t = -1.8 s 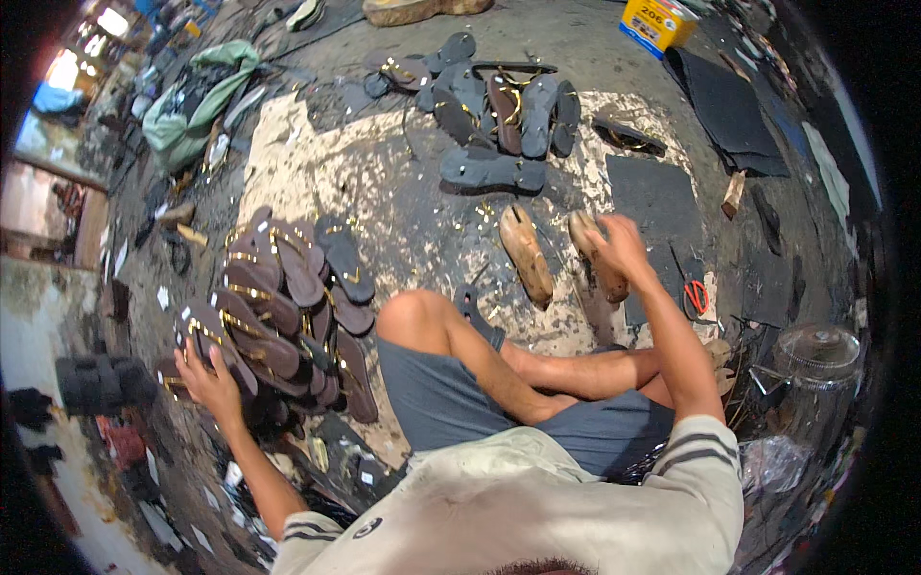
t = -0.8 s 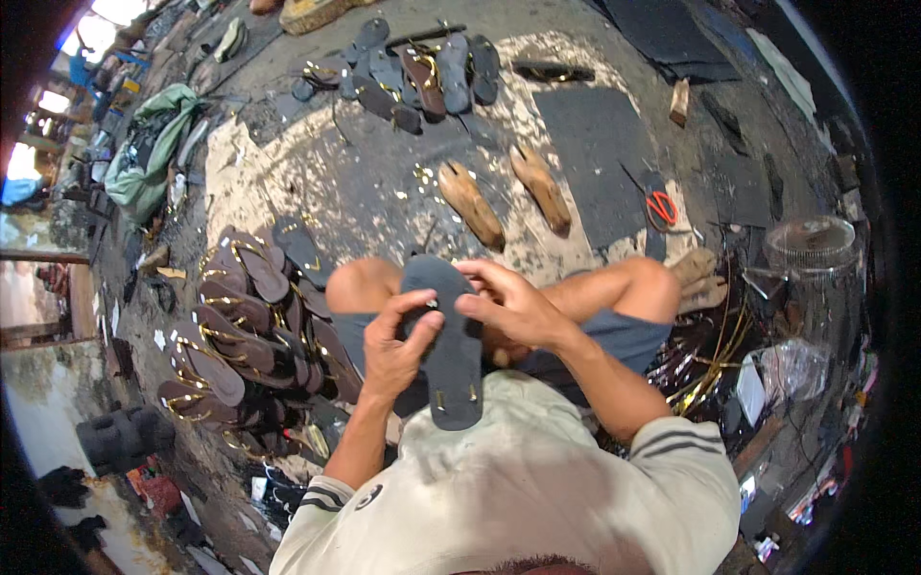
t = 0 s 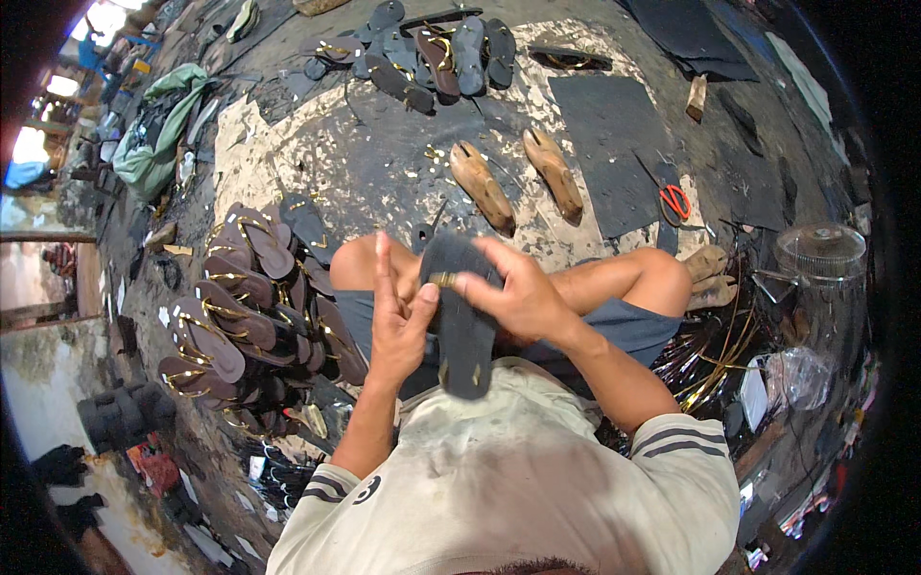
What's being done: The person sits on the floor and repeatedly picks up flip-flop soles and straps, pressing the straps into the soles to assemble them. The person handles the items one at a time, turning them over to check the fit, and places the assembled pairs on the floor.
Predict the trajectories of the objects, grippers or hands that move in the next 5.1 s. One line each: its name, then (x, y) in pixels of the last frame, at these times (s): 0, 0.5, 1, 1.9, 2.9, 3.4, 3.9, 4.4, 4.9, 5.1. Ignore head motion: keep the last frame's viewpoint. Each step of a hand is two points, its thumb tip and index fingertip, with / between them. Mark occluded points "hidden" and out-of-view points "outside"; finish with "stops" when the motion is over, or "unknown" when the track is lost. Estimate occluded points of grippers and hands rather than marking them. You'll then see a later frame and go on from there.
wooden shoe last: (482, 184) (480, 186) (411, 243) (390, 296) (381, 301) (393, 266) (405, 234) (450, 195) (477, 188) (477, 188)
brown flip-flop with gold straps: (460, 313) (379, 226) (337, 172) (374, 279) (416, 258) (422, 236) (366, 228) (196, 347) (193, 364) (193, 364)
left hand: (438, 289)/(401, 242) (382, 245)/(371, 220) (360, 247)/(338, 218) (388, 306)/(347, 276) (326, 358)/(355, 213) (440, 312)/(398, 251) (396, 337)/(300, 243) (156, 350)/(152, 350) (213, 332)/(191, 317) (241, 307)/(236, 292)
right hand: (465, 272)/(466, 248) (485, 216)/(503, 193) (441, 307)/(456, 248) (442, 380)/(430, 294) (465, 310)/(386, 323) (455, 294)/(453, 248) (427, 307)/(448, 228) (472, 213)/(477, 197) (472, 87)/(494, 83) (490, 74)/(486, 78)

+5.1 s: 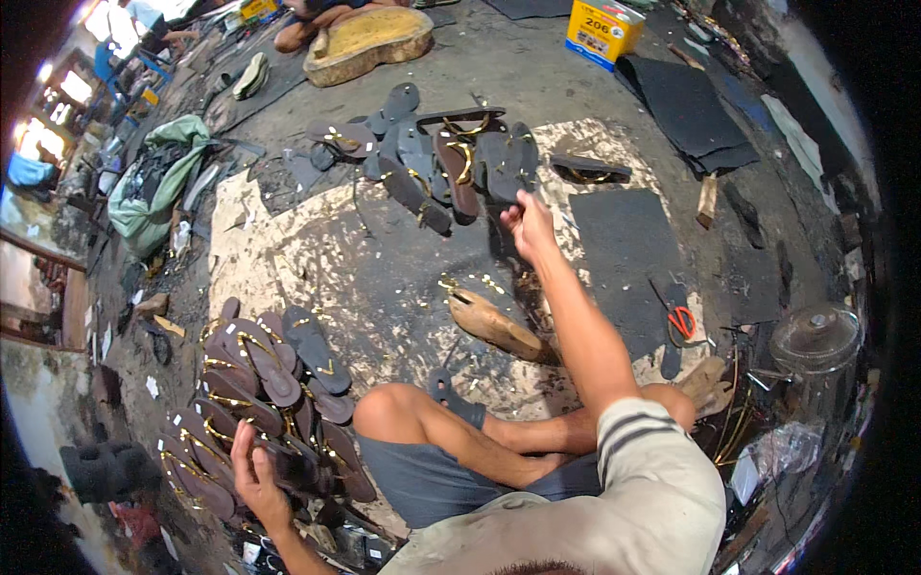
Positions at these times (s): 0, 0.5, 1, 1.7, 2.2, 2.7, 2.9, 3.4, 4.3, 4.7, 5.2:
wooden shoe last: (578, 307) (578, 307) (578, 307) (541, 310) (444, 417) (420, 445) (406, 463) (446, 528) (498, 518) (474, 531) (437, 521)
brown flip-flop with gold straps: (501, 167) (507, 491) (512, 525) (394, 409) (392, 420) (383, 478) (406, 495) (452, 523) (455, 516) (460, 531) (465, 508)
left hand: (258, 450)/(250, 430) (457, 448)/(451, 423) (475, 478)/(435, 421) (392, 405)/(386, 386) (408, 450)/(390, 407) (315, 418)/(317, 354) (444, 477)/(357, 434) (420, 573)/(402, 517) (449, 525)/(491, 517) (426, 538)/(408, 483) (398, 551)/(425, 428)
right hand: (521, 193)/(517, 196) (506, 458)/(497, 443) (500, 485)/(490, 456) (547, 349)/(549, 317) (463, 479)/(486, 419) (452, 489)/(480, 452) (451, 534)/(452, 476) (524, 514)/(503, 511) (520, 434)/(470, 434) (471, 472)/(462, 476) (513, 520)/(439, 518)

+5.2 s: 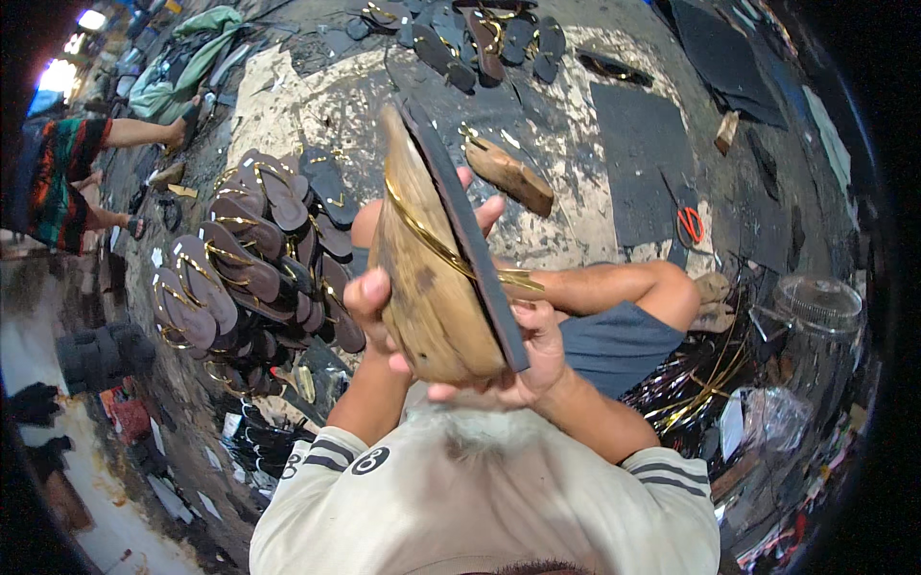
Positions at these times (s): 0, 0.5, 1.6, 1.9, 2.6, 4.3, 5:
wooden shoe last: (508, 174) (508, 174) (508, 174) (508, 174) (508, 174) (461, 194) (415, 246)
wooden shoe last: (429, 266) hidden (588, 183) (586, 181) stops
brown flip-flop with gold straps: (463, 237) (463, 189) (190, 298) (184, 306) stops
brown flip-flop with gold straps: (548, 49) (548, 49) (548, 49) (549, 40) (494, 229) (396, 174) (411, 225)
left hand: (379, 277)/(430, 167) (467, 267)/(449, 208) (178, 288)/(167, 279) (191, 311)/(181, 298) (459, 226)/(454, 188) (408, 224)/(402, 192) (430, 258)/(378, 221)
right hand: (514, 294)/(429, 297) (486, 260)/(485, 224) (552, 114)/(563, 111) (532, 70)/(568, 68) (515, 243)/(540, 206) (480, 273)/(499, 222) (447, 326)/(459, 255)

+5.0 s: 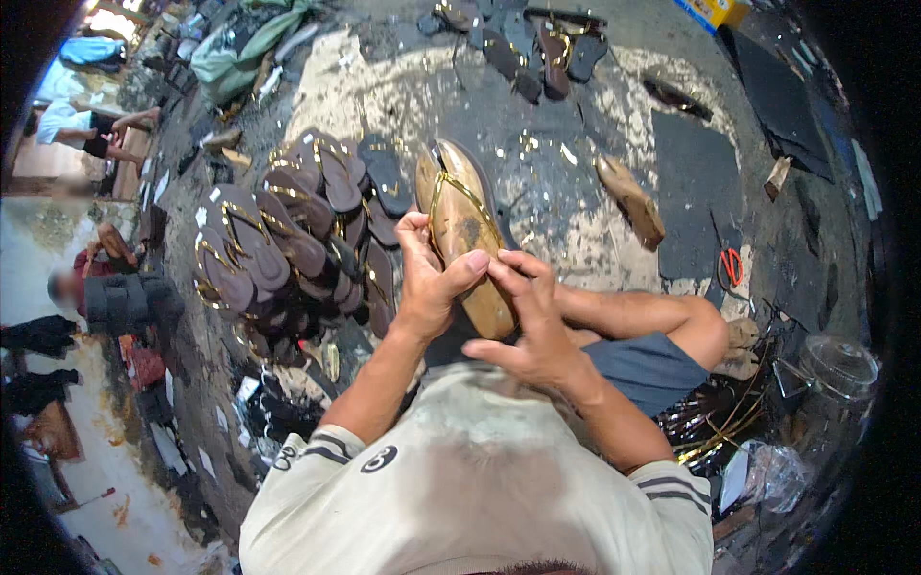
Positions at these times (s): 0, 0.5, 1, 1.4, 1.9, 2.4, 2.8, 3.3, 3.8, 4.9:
wooden shoe last: (468, 244) (456, 356) (504, 353) (506, 357) (496, 345) (477, 260) (502, 234) (528, 207) (558, 193) (569, 177)
brown flip-flop with gold straps: (468, 223) (497, 318) (447, 326) (454, 325) (498, 316) (524, 219) (522, 190) (478, 176) (365, 206) hidden
left hand: (479, 259)/(432, 215) (428, 395)/(421, 313) (447, 350)/(478, 317) (431, 362)/(473, 361) (487, 389)/(454, 268) (444, 227)/(487, 174) (518, 266)/(490, 195) (474, 243)/(448, 167) (336, 196)/(315, 182) (485, 32)/(455, 33)
right hand: (484, 327)/(507, 260) (539, 379)/(518, 416) (571, 239)/(505, 249) (552, 233)/(488, 246) (510, 231)/(505, 214) (559, 316)/(513, 252) (536, 272)/(545, 219) (511, 268)/(545, 212) (566, 209)/(579, 189) (575, 79)/(605, 79)

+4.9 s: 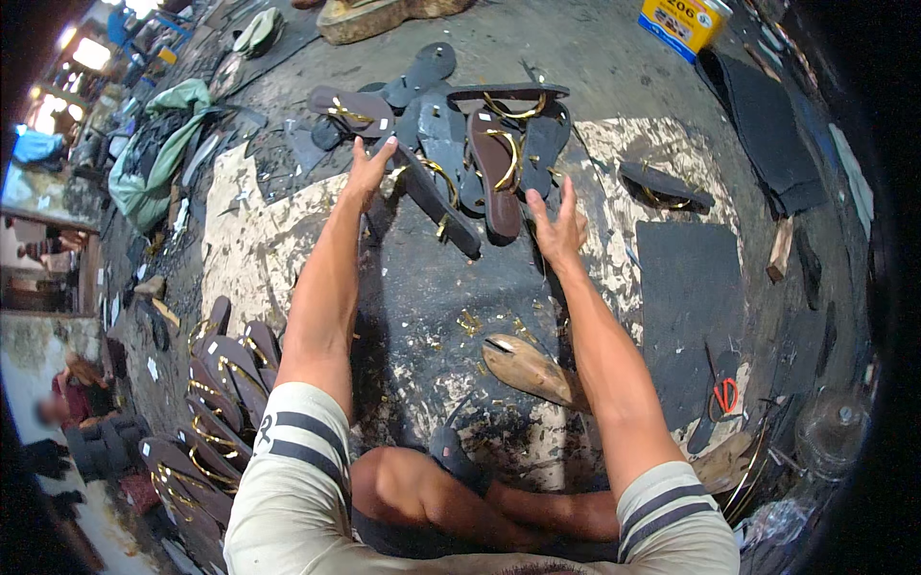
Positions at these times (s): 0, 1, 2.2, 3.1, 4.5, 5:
brown flip-flop with gold straps: (417, 75) (417, 75) (417, 75) (343, 233) outside outside
brown flip-flop with gold straps: (353, 111) (347, 101) (543, 346) (499, 353) stops
brown flip-flop with gold straps: (497, 172) (611, 331) hidden hidden (663, 446) (663, 446)
brown flip-flop with gold straps: (507, 95) (675, 280) (662, 294) stops
left hand: (396, 140)/(362, 139) (404, 105)/(383, 77) (483, 113)/(468, 114) (354, 285)/(357, 270) (463, 509)/(462, 474) (489, 553)/(486, 531)
right hand: (529, 197)/(570, 178) (624, 246)/(640, 231) (620, 246)/(633, 233) (557, 319)/(569, 278) (487, 467)/(479, 425) (519, 550)/(518, 513)

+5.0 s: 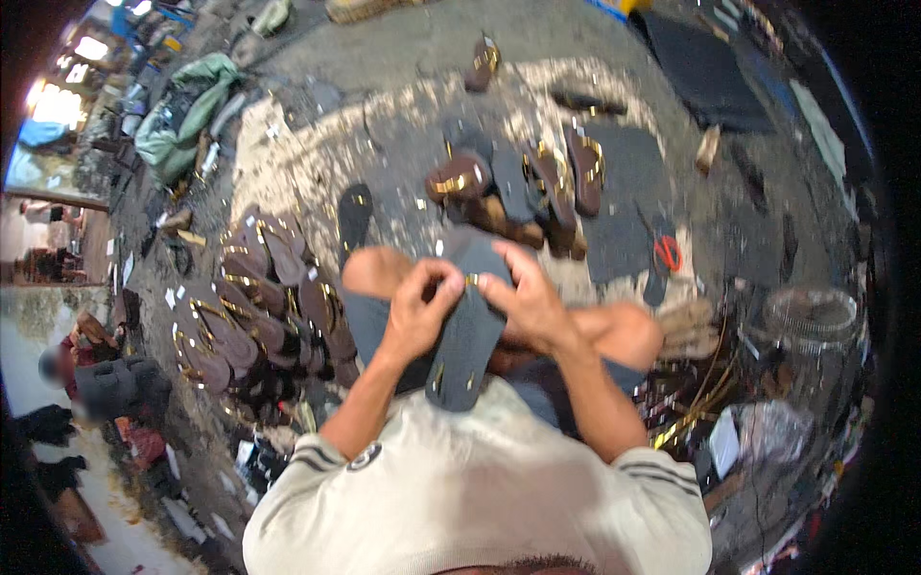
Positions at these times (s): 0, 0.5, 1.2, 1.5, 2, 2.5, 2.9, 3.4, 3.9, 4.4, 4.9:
wooden shoe last: (504, 226) (504, 226) (504, 226) (504, 226) (504, 226) (504, 226) (504, 226) (504, 226) (504, 226) (498, 205) (481, 249)
brown flip-flop with gold straps: (469, 319) (446, 287) (394, 266) (372, 260) (343, 264) (318, 279) (355, 298) (350, 306) (383, 270) (387, 253) (385, 252)
brown flip-flop with gold straps: (474, 250) (474, 250) (474, 250) (474, 250) (469, 247) hidden hidden hidden (545, 113) stops
left hand: (458, 291)/(454, 271) (358, 311)/(336, 287) (385, 302)/(379, 277) (359, 292)/(356, 269) (334, 297)/(336, 275) (310, 304)/(312, 282) (344, 325)/(339, 299) (338, 335)/(333, 309) (364, 299)/(366, 277) (368, 280)/(370, 252) (369, 274)/(374, 248)
right hand: (480, 282)/(476, 254) (458, 251)/(454, 230) (519, 239)/(529, 229) (504, 229)/(520, 206) (483, 231)/(492, 211) (567, 161)/(583, 150) (484, 420)/(475, 413) (517, 451)/(506, 446) (564, 236)/(576, 230) (506, 221)/(517, 199) (511, 238)/(532, 221)

